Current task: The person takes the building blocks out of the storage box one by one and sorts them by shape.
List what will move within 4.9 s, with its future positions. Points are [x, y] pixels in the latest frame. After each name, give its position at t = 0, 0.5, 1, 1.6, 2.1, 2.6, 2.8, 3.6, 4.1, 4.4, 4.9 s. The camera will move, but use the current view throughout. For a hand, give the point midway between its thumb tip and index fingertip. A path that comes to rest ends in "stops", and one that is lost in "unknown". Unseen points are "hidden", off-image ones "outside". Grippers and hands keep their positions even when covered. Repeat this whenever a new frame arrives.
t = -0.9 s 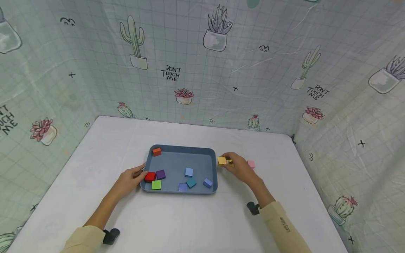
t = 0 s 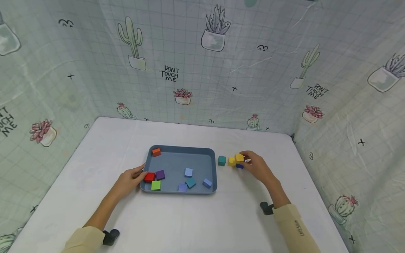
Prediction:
golden yellow cube block: [239, 158] [248, 157] [256, 158] [260, 162] [259, 167] stops
right hand: [239, 159] [248, 157] [255, 158] [261, 163] [260, 167] [258, 166] [257, 166] [250, 157] [231, 159] [219, 165] [208, 178]

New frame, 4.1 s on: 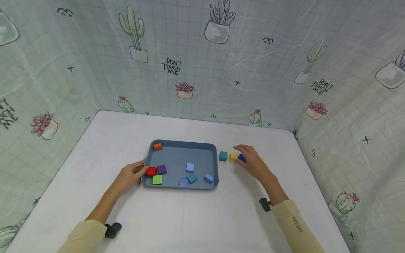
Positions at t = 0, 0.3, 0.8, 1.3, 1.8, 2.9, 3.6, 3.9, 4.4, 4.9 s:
periwinkle blue square block: [208, 179] [208, 179] [208, 179] [209, 178] [209, 177] [216, 167] [225, 168] [226, 168] [226, 169] [224, 173]
right hand: [234, 155] [221, 161] [210, 173] [208, 177] [206, 178] [215, 169] [224, 170] [226, 170] [226, 171] [224, 175]

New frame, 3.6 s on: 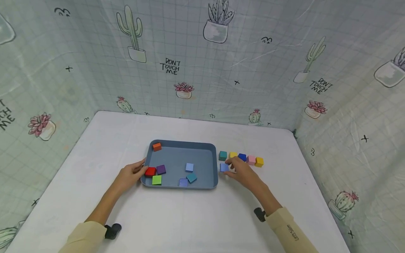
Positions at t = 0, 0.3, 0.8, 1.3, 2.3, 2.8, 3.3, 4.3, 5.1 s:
right hand: [223, 170] [225, 170] [225, 171] [223, 175] [222, 170] [214, 165] [200, 164] [191, 163] [188, 166]

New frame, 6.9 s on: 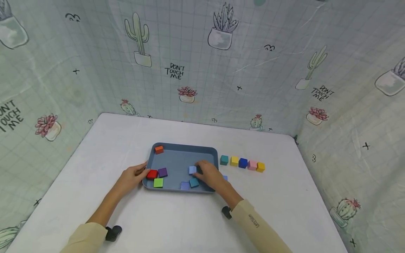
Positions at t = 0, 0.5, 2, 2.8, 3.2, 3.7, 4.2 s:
light blue square block: [192, 170] [197, 169] [212, 167] [225, 167] [229, 170] [233, 177] [235, 179]
right hand: [192, 171] [198, 170] [212, 169] [226, 169] [229, 172] [233, 179] [235, 181]

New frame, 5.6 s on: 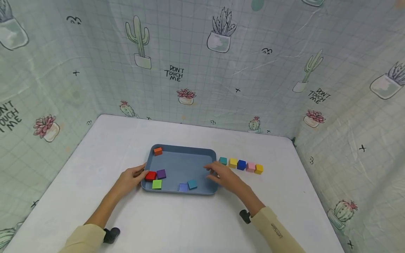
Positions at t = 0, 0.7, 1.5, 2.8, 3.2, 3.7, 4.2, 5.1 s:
teal square block: [192, 184] [192, 184] [196, 184] [198, 180] [197, 179] [200, 175] [203, 172] [213, 170]
right hand: [204, 174] [192, 183] [191, 188] [199, 181] [199, 181] [202, 176] [205, 174] [214, 172]

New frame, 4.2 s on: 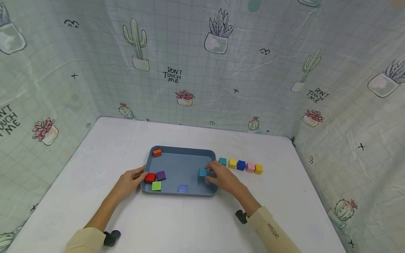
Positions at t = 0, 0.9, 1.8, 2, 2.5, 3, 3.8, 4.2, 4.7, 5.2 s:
teal square block: [202, 173] [212, 171] [221, 171] [222, 171] [224, 173] [229, 175] [237, 176] [241, 179] stops
right hand: [204, 175] [214, 173] [223, 173] [223, 173] [225, 174] [230, 176] [238, 178] [243, 181] stops

